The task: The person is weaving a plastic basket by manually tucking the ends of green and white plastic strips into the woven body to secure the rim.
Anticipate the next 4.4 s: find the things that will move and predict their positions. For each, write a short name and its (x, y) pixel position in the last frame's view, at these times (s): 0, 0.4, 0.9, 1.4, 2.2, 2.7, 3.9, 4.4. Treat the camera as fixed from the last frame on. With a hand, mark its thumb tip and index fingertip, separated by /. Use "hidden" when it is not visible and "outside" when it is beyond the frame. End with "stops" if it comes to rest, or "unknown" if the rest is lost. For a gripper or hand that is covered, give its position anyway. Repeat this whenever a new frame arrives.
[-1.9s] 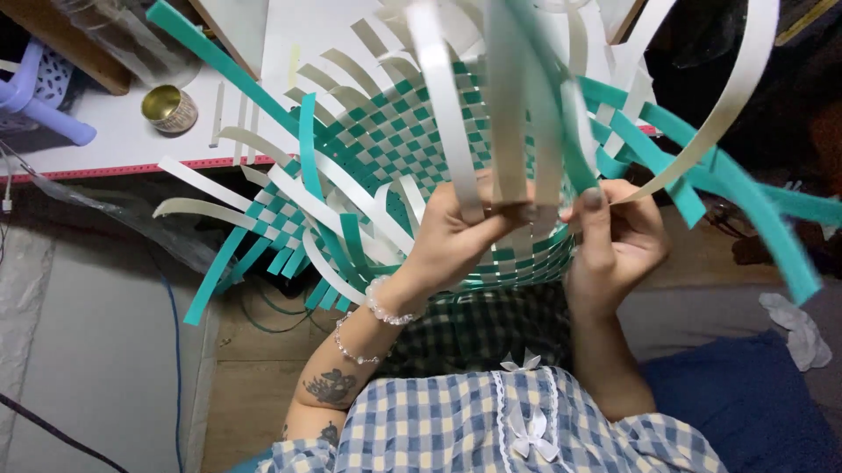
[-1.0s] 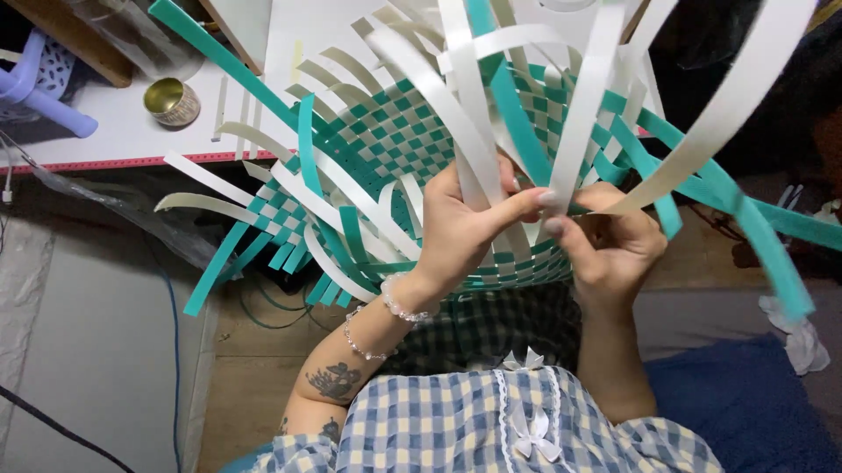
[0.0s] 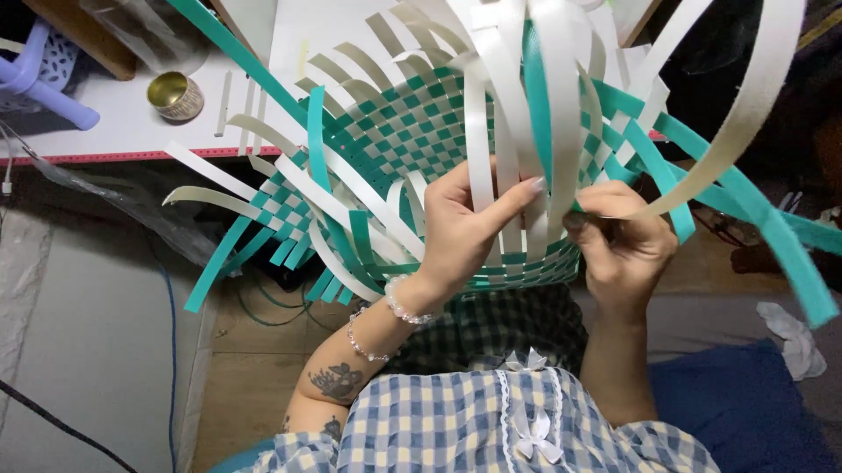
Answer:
green and white woven plastic basket: (450, 175) (446, 174) (445, 172) (441, 174) (446, 171) (450, 172) (432, 191) (433, 187)
left hand: (531, 190)/(526, 170) (526, 196)/(520, 187) (546, 195)/(534, 179) (546, 188)/(537, 175) (520, 214)/(508, 198) (535, 241)/(538, 246) (464, 203)/(465, 189) (506, 219)/(494, 200)
right hand: (561, 203)/(571, 203) (556, 200)/(564, 190) (600, 197)/(593, 184) (581, 190)/(578, 196) (561, 198)/(586, 188) (579, 236)/(584, 205) (544, 239)/(581, 234) (581, 227)/(579, 189)

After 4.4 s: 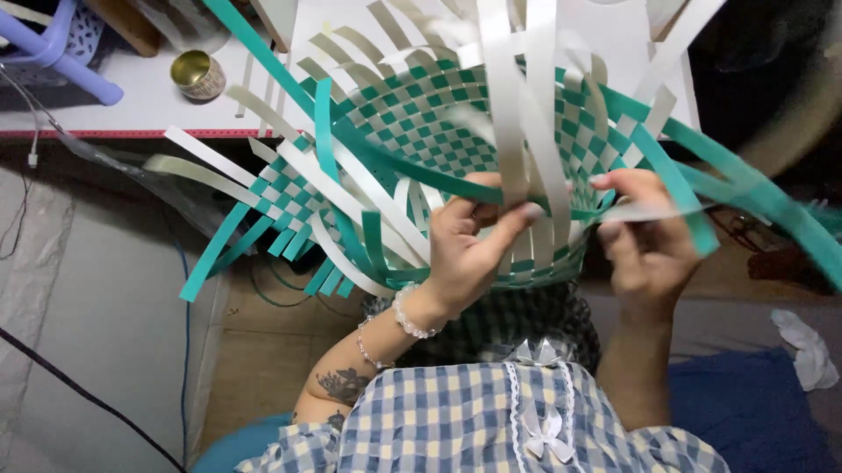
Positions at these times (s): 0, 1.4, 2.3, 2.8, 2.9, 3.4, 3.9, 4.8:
green and white woven plastic basket: (458, 173) (492, 168) (497, 169) (496, 168) (495, 171) (481, 172) stops
left hand: (532, 210)/(520, 190) (476, 380)/(458, 314) (547, 256)/(519, 263) (532, 272)/(522, 282) (532, 270)/(519, 283) (527, 261)/(509, 280) (527, 265)/(511, 284) (518, 242)/(483, 273)
right hand: (611, 222)/(611, 183) (602, 222)/(612, 194) (571, 235)/(604, 207) (589, 218)/(616, 203) (604, 206)/(630, 190) (584, 237)/(610, 212) (599, 226)/(613, 216) (590, 233)/(602, 206)

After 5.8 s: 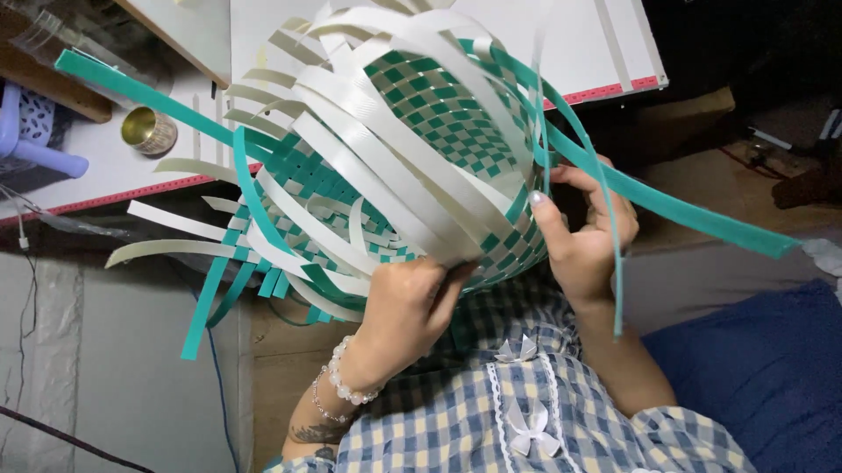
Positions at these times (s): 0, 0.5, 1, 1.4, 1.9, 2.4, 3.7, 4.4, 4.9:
left hand: (474, 267)/(456, 296) (471, 266)/(455, 288) (483, 276)/(452, 286) (479, 273)/(454, 283) (484, 281)/(464, 287) (485, 278)/(451, 295) (478, 274)/(465, 296) (479, 276)/(488, 270) (477, 275)/(479, 258)
right hand: (534, 188)/(554, 171) (517, 217)/(519, 203) (524, 212)/(534, 208) (522, 208)/(545, 190) (526, 219)/(575, 228) (538, 204)/(572, 217) (506, 245)/(499, 235) (505, 243)/(559, 230) (479, 267)/(491, 241)

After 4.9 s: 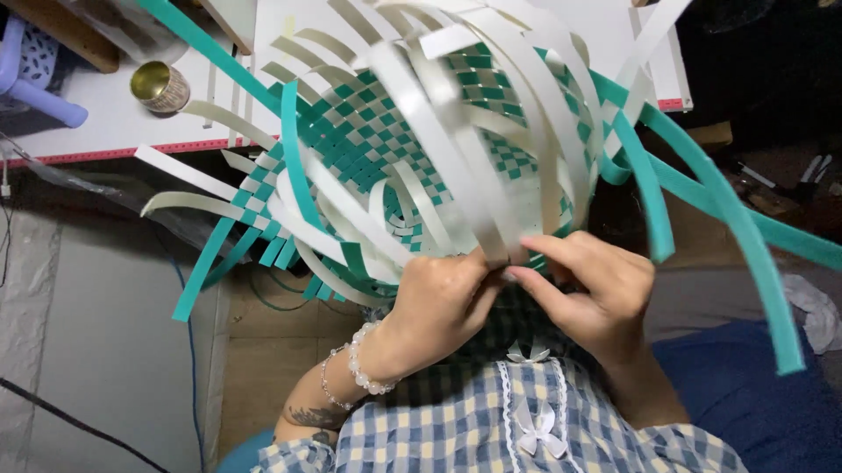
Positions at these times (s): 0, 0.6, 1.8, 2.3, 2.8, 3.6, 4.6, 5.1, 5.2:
left hand: (499, 273)/(503, 256) (498, 269)/(484, 283) (497, 273)/(512, 206) (510, 275)/(526, 228) (505, 263)/(521, 237) (518, 218)/(530, 196) (521, 195)/(487, 232) (511, 204)/(499, 215) (510, 202)/(504, 208)
right hand: (508, 264)/(524, 240) (519, 255)/(574, 228) (497, 263)/(521, 263) (534, 255)/(590, 257) (519, 274)/(541, 221) (509, 258)/(513, 243) (513, 219)/(522, 187) (580, 170)/(590, 130) (577, 160)/(586, 120)

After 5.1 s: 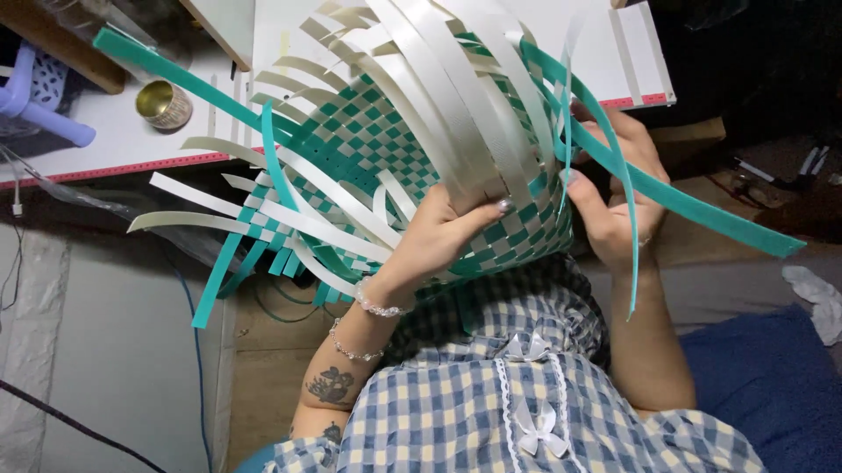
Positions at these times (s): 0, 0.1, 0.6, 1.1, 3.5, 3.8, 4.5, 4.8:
green and white woven plastic basket: (421, 171) (419, 172) (419, 169) (424, 167) (461, 167) (479, 164) (453, 162) (464, 171)
left hand: (504, 204)/(493, 216) (503, 202)/(498, 209) (497, 201)/(499, 207) (516, 207)/(538, 184) (460, 88)/(538, 118) (486, 108)/(556, 104) (513, 150)/(553, 94) (512, 146)/(536, 118)
right hand: (569, 168)/(576, 129) (564, 159)/(571, 120) (532, 161)/(592, 153) (615, 143)/(602, 163) unknown

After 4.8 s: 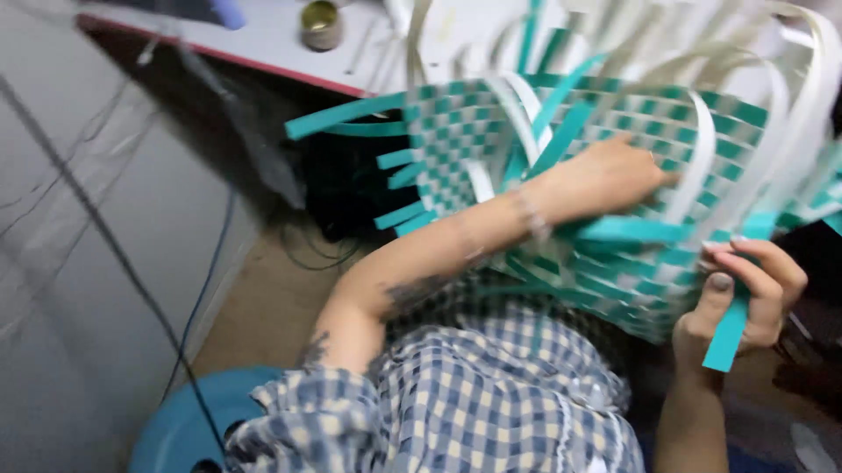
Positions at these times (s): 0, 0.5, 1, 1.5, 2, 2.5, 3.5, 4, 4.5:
green and white woven plastic basket: (599, 197) (583, 188) (591, 186) (569, 187) (561, 180) (557, 178) (542, 183) (543, 192) (564, 179)
left hand: (643, 193)/(683, 177) (342, 180)/(364, 181) (424, 190)/(446, 177) (418, 183)/(399, 171) (410, 158)/(365, 158) (377, 146)/(362, 157) (316, 189)/(309, 199) (285, 256)/(261, 255) (618, 153)/(652, 180)
right hand: (725, 278)/(722, 258) (699, 244)/(699, 230) (681, 239)/(677, 225) (680, 234)/(679, 218) (669, 220)/(668, 204) (675, 225)/(672, 207) (672, 222)/(669, 205) (681, 261)/(678, 229) (831, 301)/(796, 260)

